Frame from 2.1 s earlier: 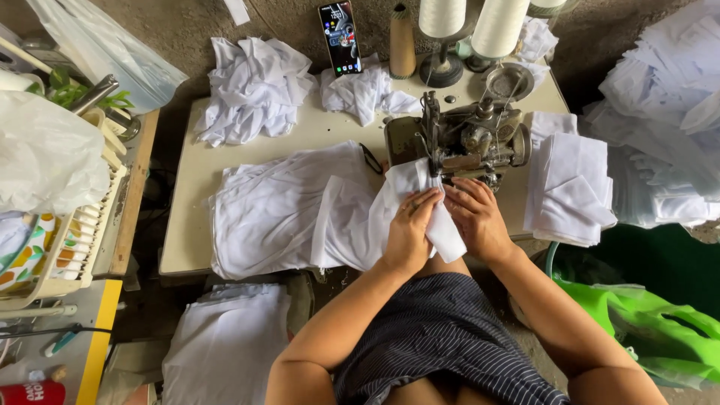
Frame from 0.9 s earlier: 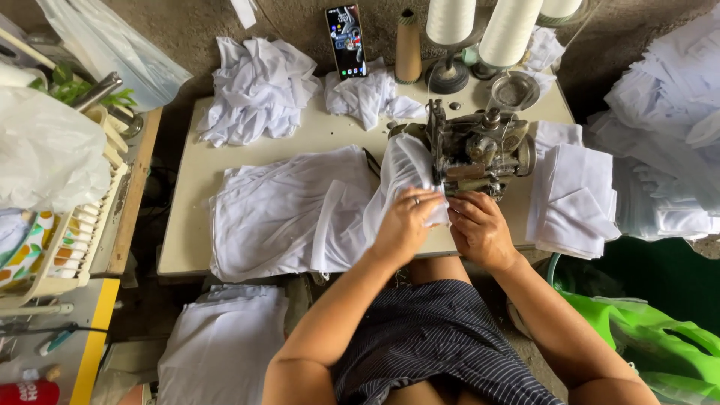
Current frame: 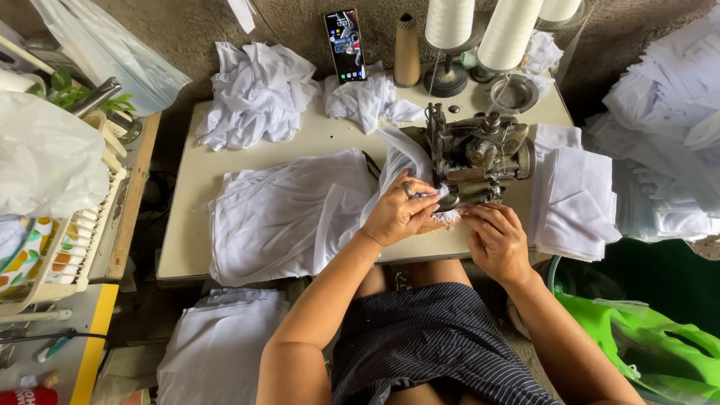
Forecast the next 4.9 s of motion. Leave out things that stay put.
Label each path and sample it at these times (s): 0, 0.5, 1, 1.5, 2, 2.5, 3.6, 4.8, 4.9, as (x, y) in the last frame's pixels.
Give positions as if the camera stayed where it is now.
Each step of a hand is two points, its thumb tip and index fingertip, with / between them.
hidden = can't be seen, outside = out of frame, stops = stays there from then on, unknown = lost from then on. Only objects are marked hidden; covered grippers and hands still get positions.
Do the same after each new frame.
white fabric panel with band: (366, 205) (344, 222) (357, 227) (347, 223) (343, 228) (276, 88) (262, 92) stops
white fabric panel: hidden hidden hidden hidden hidden (306, 213) (291, 222) stops
left hand: (438, 205)/(438, 201) (418, 168)/(414, 138) (450, 213)/(450, 200) (310, 204)/(304, 194) (333, 196)/(330, 197) (243, 99)/(213, 104) (359, 243)/(358, 233) (335, 228)/(338, 232) (334, 225)/(334, 232)
right hand: (478, 224)/(460, 218) (444, 248)/(439, 240) (417, 264)/(420, 247) (401, 270)/(409, 237) (403, 262)/(403, 243) (406, 255)/(405, 243) (361, 233)/(367, 235) (380, 250)/(381, 252) (378, 255)/(382, 255)

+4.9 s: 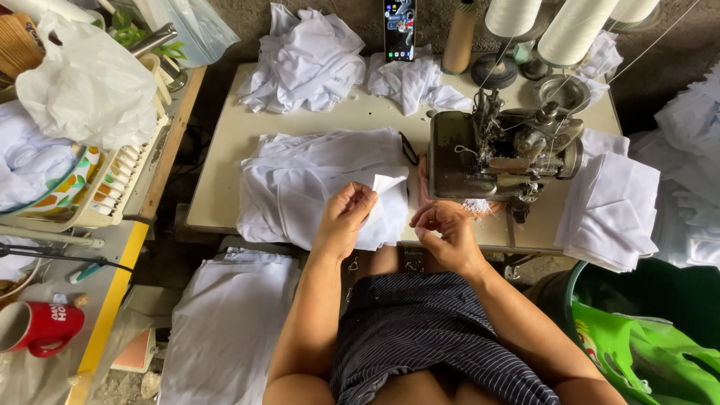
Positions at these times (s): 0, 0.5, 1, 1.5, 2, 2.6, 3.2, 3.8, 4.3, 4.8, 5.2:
white fabric panel: (332, 189) (329, 186) (330, 183) (349, 195) (333, 231) (356, 222) (397, 217) (378, 212) (387, 207) stops
left hand: (374, 193)/(374, 201) (398, 202)/(394, 210) (393, 196)/(390, 204) (335, 176)/(341, 181) (261, 226)/(269, 230) (328, 184)/(336, 183) (447, 128)/(444, 117) (483, 217)/(481, 187) (494, 216)/(486, 178) (588, 217)/(593, 234) (589, 224)/(583, 226)
right hand: (414, 229)/(418, 230) (396, 211)/(399, 211) (403, 209)/(403, 207) (418, 246)/(420, 248) (387, 218)/(386, 216) (383, 223)/(390, 220) (458, 252)/(435, 243) (448, 260)/(445, 259) (623, 202)/(642, 195) (619, 223)/(618, 222) (599, 234)/(600, 233)

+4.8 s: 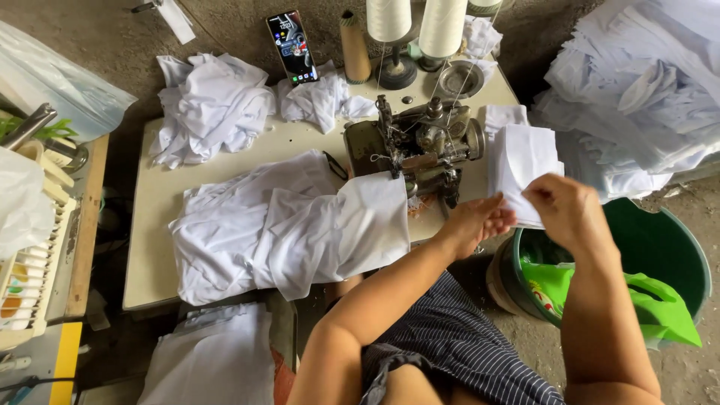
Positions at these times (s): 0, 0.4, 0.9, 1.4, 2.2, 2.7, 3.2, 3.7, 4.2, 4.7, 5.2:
white fabric strip: (523, 194) (522, 196) (520, 187) (600, 143) (637, 154) (624, 160) (558, 198) (394, 215) (377, 237) (376, 250) (417, 261)
left hand: (500, 196)/(511, 209) (509, 198)/(505, 201) (503, 203)/(491, 187) (487, 203)/(501, 202) (550, 177)/(551, 170) (543, 180)/(544, 175) (552, 245)/(528, 176) (381, 192)/(385, 196) (387, 229)/(358, 175) (400, 218)/(398, 221) (346, 189)/(347, 192)
right hand: (528, 194)/(527, 193) (515, 208)/(515, 207) (512, 207)/(517, 204) (650, 146)/(645, 135) (672, 144)/(660, 131) (697, 145)/(687, 137) (617, 195)/(606, 178) (417, 234)/(421, 223) (411, 226)/(412, 228) (399, 266)/(390, 225) (420, 248)/(415, 247)

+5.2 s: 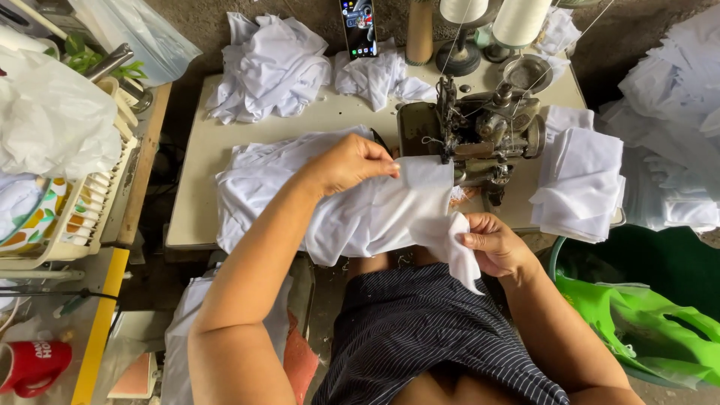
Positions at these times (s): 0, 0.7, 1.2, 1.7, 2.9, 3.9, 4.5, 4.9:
white fabric panel: (366, 214) (363, 211) (363, 211) (363, 211) (363, 211) (355, 200) (362, 191) (365, 184)
white fabric strip: (461, 250) (450, 225) (439, 220) (436, 215) (440, 226) (435, 214) (432, 188) (429, 173)
left hand: (399, 168)/(399, 171) (414, 185)/(416, 187) (404, 165)/(399, 176) (426, 167)/(417, 157) (434, 165)/(428, 158) (429, 191)/(448, 180) (437, 187)/(445, 176) (435, 193)/(446, 178)
right hand: (460, 240)/(455, 238) (477, 231)/(462, 222) (479, 271)/(451, 259) (450, 272)/(469, 272) (446, 278)/(458, 245) (435, 249)/(438, 243) (454, 195)/(445, 188) (453, 198)/(447, 195)

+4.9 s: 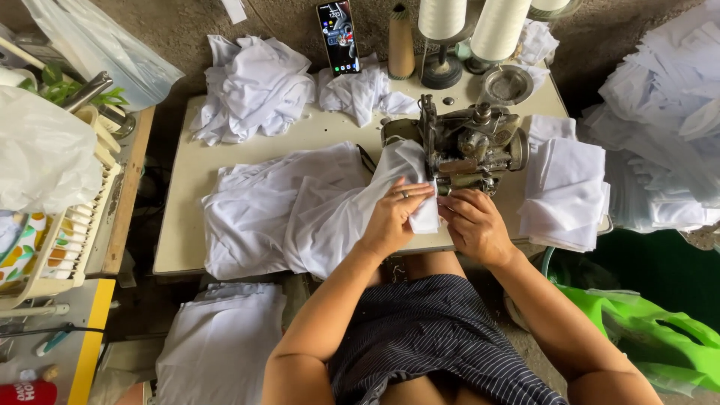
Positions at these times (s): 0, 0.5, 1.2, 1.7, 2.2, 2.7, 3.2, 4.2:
white fabric panel: (349, 216) (350, 212) (342, 205) (335, 217) (335, 222) (351, 225) (317, 229) (349, 233)
white fabric strip: (419, 189) (413, 166) (405, 151) (391, 156) (403, 198) (414, 237) (370, 236) (259, 234)
left hand: (426, 208)/(436, 194) (429, 206)/(434, 194) (430, 195)/(431, 196) (429, 184)/(422, 162) (427, 215)/(427, 205) (363, 205)/(358, 192) (368, 222)/(373, 227) (415, 171)/(412, 164)
right hand: (444, 214)/(438, 211) (445, 211)/(435, 205) (450, 207)/(440, 202) (435, 240)/(434, 227) (426, 241)/(428, 229) (414, 257)/(416, 247) (379, 264)/(374, 197) (418, 232)/(399, 223)

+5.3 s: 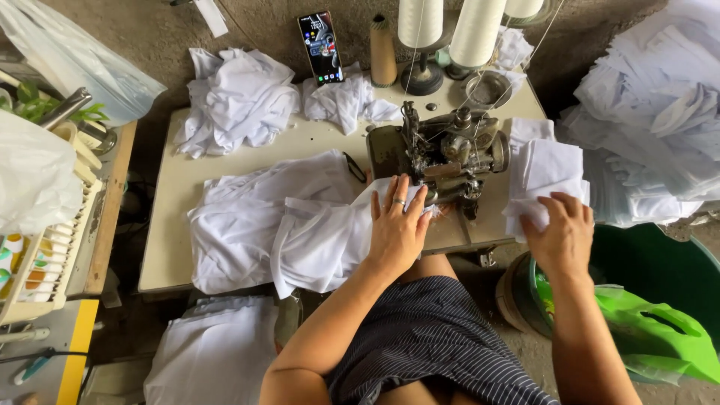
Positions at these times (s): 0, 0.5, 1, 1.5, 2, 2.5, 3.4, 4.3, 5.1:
white fabric panel: (332, 239) (325, 255) stops
white fabric strip: (540, 208) (546, 181) (474, 209) (434, 211) (436, 231) (431, 232) (417, 240) (411, 228) (417, 243)
left hand: (428, 214)/(425, 189) (458, 246)/(455, 226) (482, 225)/(476, 211) (435, 201)/(435, 204) (416, 206)/(411, 206) (390, 240)/(390, 212) (374, 189)/(374, 197) (402, 176)/(400, 168) (409, 188)/(402, 180)
right hand: (522, 219)/(542, 197) (557, 179)/(561, 182) (494, 174)/(492, 203) (447, 225)/(455, 225) (448, 239)/(445, 222) (467, 228)/(469, 225) (443, 277)/(438, 272) (430, 280)/(430, 285) (428, 294)/(433, 304)

